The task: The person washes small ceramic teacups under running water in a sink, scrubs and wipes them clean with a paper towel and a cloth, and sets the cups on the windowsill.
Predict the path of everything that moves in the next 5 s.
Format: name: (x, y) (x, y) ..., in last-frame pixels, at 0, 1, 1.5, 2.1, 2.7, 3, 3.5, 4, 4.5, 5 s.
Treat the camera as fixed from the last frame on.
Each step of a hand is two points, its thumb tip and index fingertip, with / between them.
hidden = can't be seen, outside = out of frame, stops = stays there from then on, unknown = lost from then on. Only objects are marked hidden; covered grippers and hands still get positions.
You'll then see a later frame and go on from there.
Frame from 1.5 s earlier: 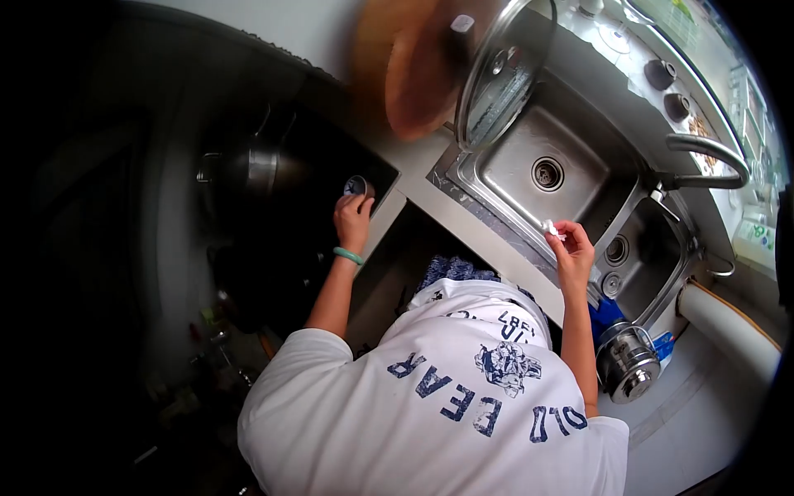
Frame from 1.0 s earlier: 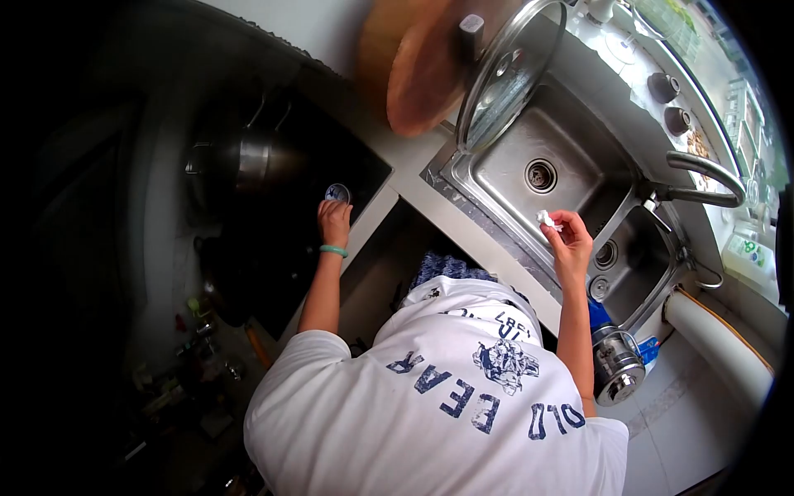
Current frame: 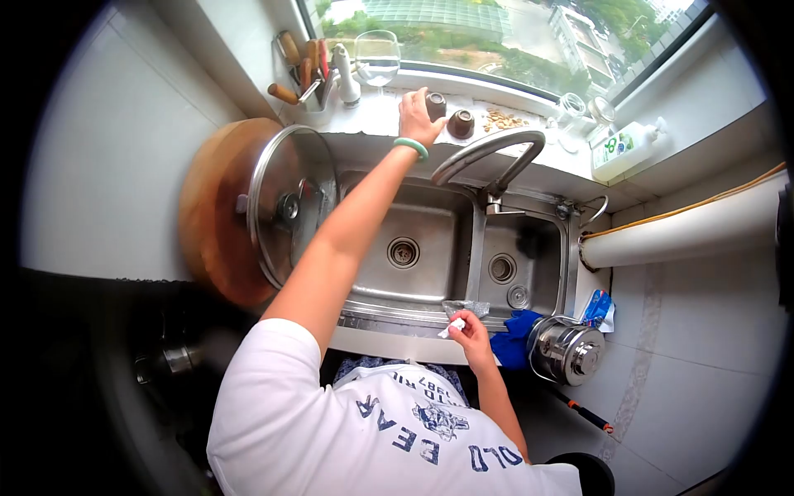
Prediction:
brown teacup with blue-white interior: (433, 105) (414, 161) (402, 258) (431, 298) (423, 304) (422, 303) (421, 303) (418, 297) (430, 308) (422, 308)
small crumpled white paper towel: (452, 327) (445, 321) (448, 321) (448, 298) (440, 310) (428, 294) (423, 297) (406, 319) (421, 287) (447, 295)
left hand: (444, 120)/(425, 89) (435, 175)/(415, 154) (410, 263)/(392, 254) (440, 318)/(449, 283) (436, 326)/(441, 288) (428, 323)/(433, 284) (427, 326)/(424, 287) (419, 325)/(421, 289) (426, 335)/(435, 297) (416, 317)/(422, 294)
right hand: (449, 328)/(452, 320) (444, 321)/(450, 316) (447, 322)/(443, 313) (453, 301)/(456, 295) (444, 311)/(450, 303) (440, 298)/(441, 292) (434, 301)/(437, 295) (418, 317)/(419, 313) (429, 288)/(429, 286) (443, 295)/(439, 281)

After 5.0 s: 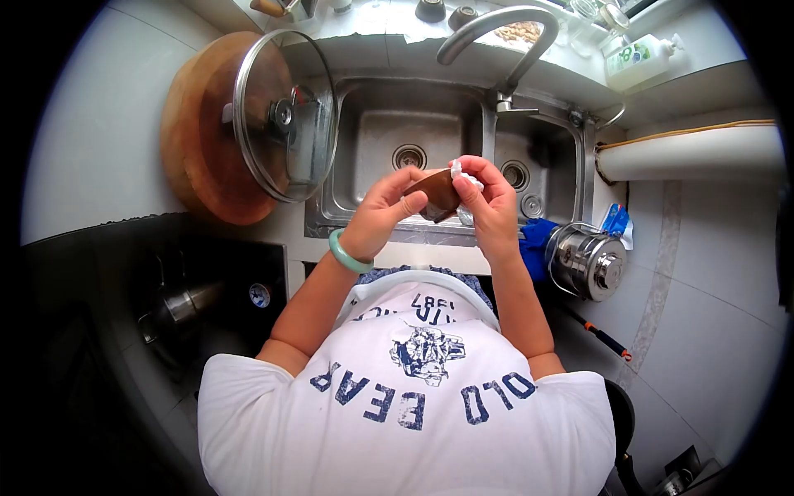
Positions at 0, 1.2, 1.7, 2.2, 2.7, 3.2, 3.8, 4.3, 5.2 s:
brown teacup with blue-white interior: (435, 195) (411, 187) (409, 180) (405, 166) (408, 171) (415, 174) (414, 176) (406, 180) (411, 189)
small crumpled white paper towel: (464, 175) (484, 244) (484, 235) stops
silver-gray scrubbing cloth: (465, 215) (465, 215) (470, 212) (425, 155) (434, 163) (432, 172) (443, 172) (436, 191) (445, 185)
left hand: (429, 202)/(434, 178) (396, 181)/(411, 184) (393, 173)/(405, 180) (404, 154)/(406, 166) (402, 155)/(402, 171) (414, 159)/(417, 174) (393, 153)/(411, 163) (369, 164)/(399, 157) (400, 173)/(415, 179)
right hand: (459, 177)/(454, 163) (485, 249)/(490, 240) (476, 212)/(476, 202) (420, 149)/(419, 149) (427, 161)/(422, 163) (424, 169)/(425, 171) (435, 162)/(424, 164) (425, 194)/(411, 166) (431, 175)/(424, 178)

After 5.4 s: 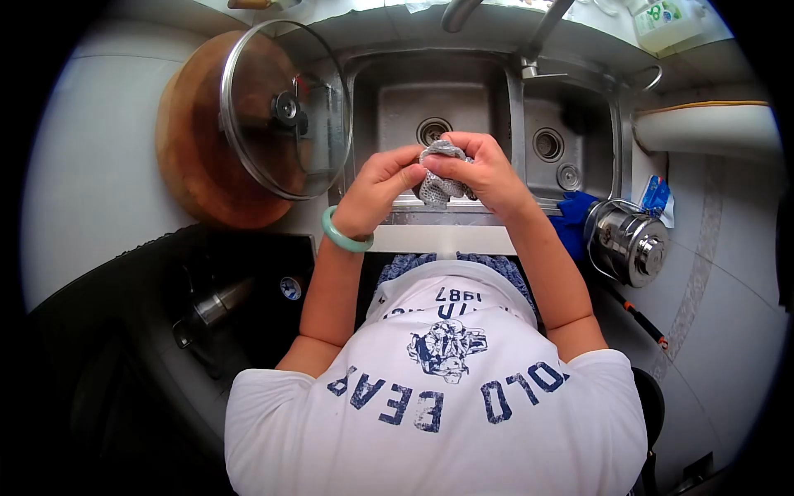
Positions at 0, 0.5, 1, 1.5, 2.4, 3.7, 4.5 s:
brown teacup with blue-white interior: (424, 181) (418, 163) (416, 149) (421, 149) (420, 183) (407, 166) (416, 172)
silver-gray scrubbing cloth: (442, 174) (454, 177) (434, 179) (420, 186) (465, 181) (442, 164) (437, 170)
left hand: (426, 165)/(440, 166) (384, 153)/(413, 147) (407, 162)/(430, 147) (384, 151)/(407, 129) (391, 158)/(442, 166) (440, 165)/(409, 142) (403, 147)/(412, 139)
right hand: (434, 163)/(432, 164) (443, 181)/(430, 152) (420, 180)/(420, 140) (441, 186)/(420, 167) (450, 169)/(445, 155) (430, 160)/(423, 148) (440, 154)/(428, 150)

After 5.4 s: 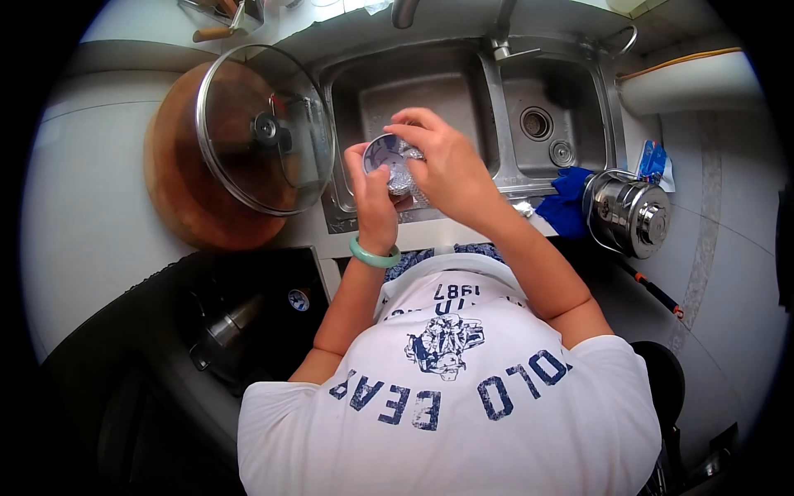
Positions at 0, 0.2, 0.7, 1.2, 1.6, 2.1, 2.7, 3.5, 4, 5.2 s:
brown teacup with blue-white interior: (388, 164) (392, 170) (389, 168) (388, 163) (396, 147) (446, 123) (447, 118) (449, 111) stops
brown teacup with blue-white interior: hidden hidden hidden outside outside outside outside (349, 25) (364, 116) (383, 140)
silver-gray scrubbing cloth: (404, 175) (405, 176) (406, 177) (406, 156) (415, 140) (450, 133) (456, 127) (462, 127) (428, 114) (432, 147)
left hand: (380, 163)/(376, 146) (378, 169)/(373, 149) (376, 164)/(379, 144) (385, 171)/(365, 150) (401, 158)/(377, 130) (388, 52)/(378, 35) outside (318, 27)/(333, 10) (319, 110)/(359, 93) (354, 134)/(385, 127)
right hand: (412, 156)/(401, 135) (412, 155)/(397, 142) (411, 160)/(399, 144) (409, 153)/(404, 142) (417, 151)/(415, 147) (452, 126)/(457, 125) (460, 124)/(463, 124) (455, 117)/(460, 113) (424, 110)/(424, 102) (430, 163)/(421, 147)

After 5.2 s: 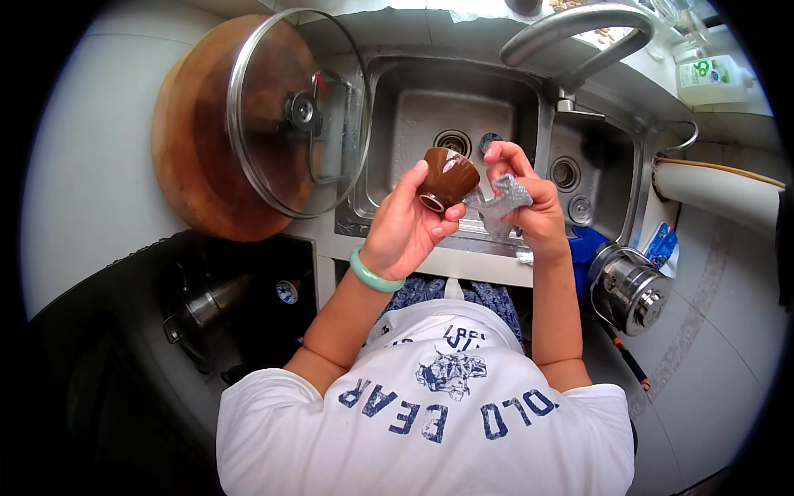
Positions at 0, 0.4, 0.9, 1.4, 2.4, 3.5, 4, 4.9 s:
brown teacup with blue-white interior: (448, 179) (462, 187) (470, 191) (476, 186) (485, 181) (488, 196) (492, 180) (493, 177)
silver-gray scrubbing cloth: (500, 207) (495, 199) (512, 205) (510, 214) (518, 206) (525, 191) (525, 198) (526, 199)
left hand: (420, 162)/(455, 166) (460, 182)/(460, 160) (490, 208)/(474, 159) (497, 217)/(475, 159) (492, 212)/(483, 140) (489, 226)/(488, 164) (489, 222)/(486, 146) (491, 212)/(458, 121)
right hand: (492, 222)/(490, 203) (485, 200)/(481, 182) (499, 202)/(491, 193) (507, 206)/(497, 196) (514, 200)/(506, 193) (518, 184)/(509, 185) (537, 175)/(512, 170) (533, 180)/(513, 175)

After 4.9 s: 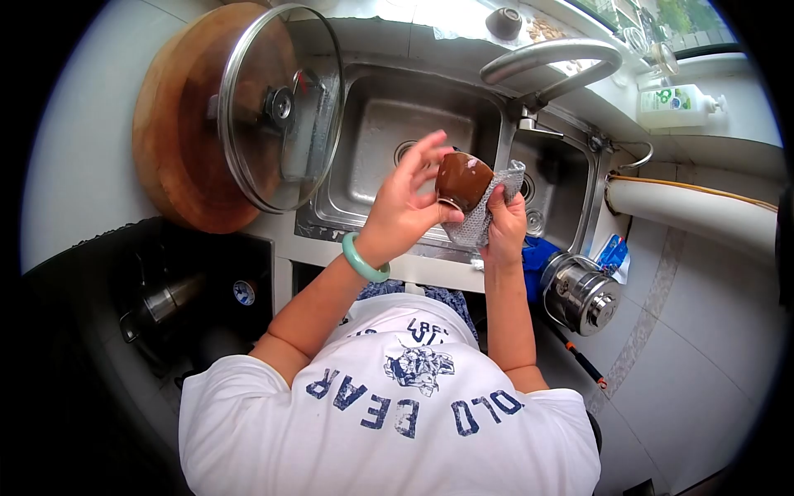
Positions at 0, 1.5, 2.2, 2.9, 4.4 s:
brown teacup with blue-white interior: (463, 181) (419, 184) (388, 130) hidden (384, 112)
brown teacup with blue-white interior: (504, 24) (504, 24) (504, 24) (509, 19) (438, 171)
silver-gray scrubbing cloth: (490, 203) (437, 197) (455, 208) (467, 197) (454, 168)
left hand: (459, 213)/(436, 129) (418, 172)/(428, 167) (383, 128)/(378, 127) (522, 34)/(512, 2) (434, 158)/(438, 154)
right hand: (498, 186)/(479, 181) (455, 201)/(434, 172) (464, 205)/(456, 191) (474, 185)/(469, 179) (456, 170)/(451, 167)

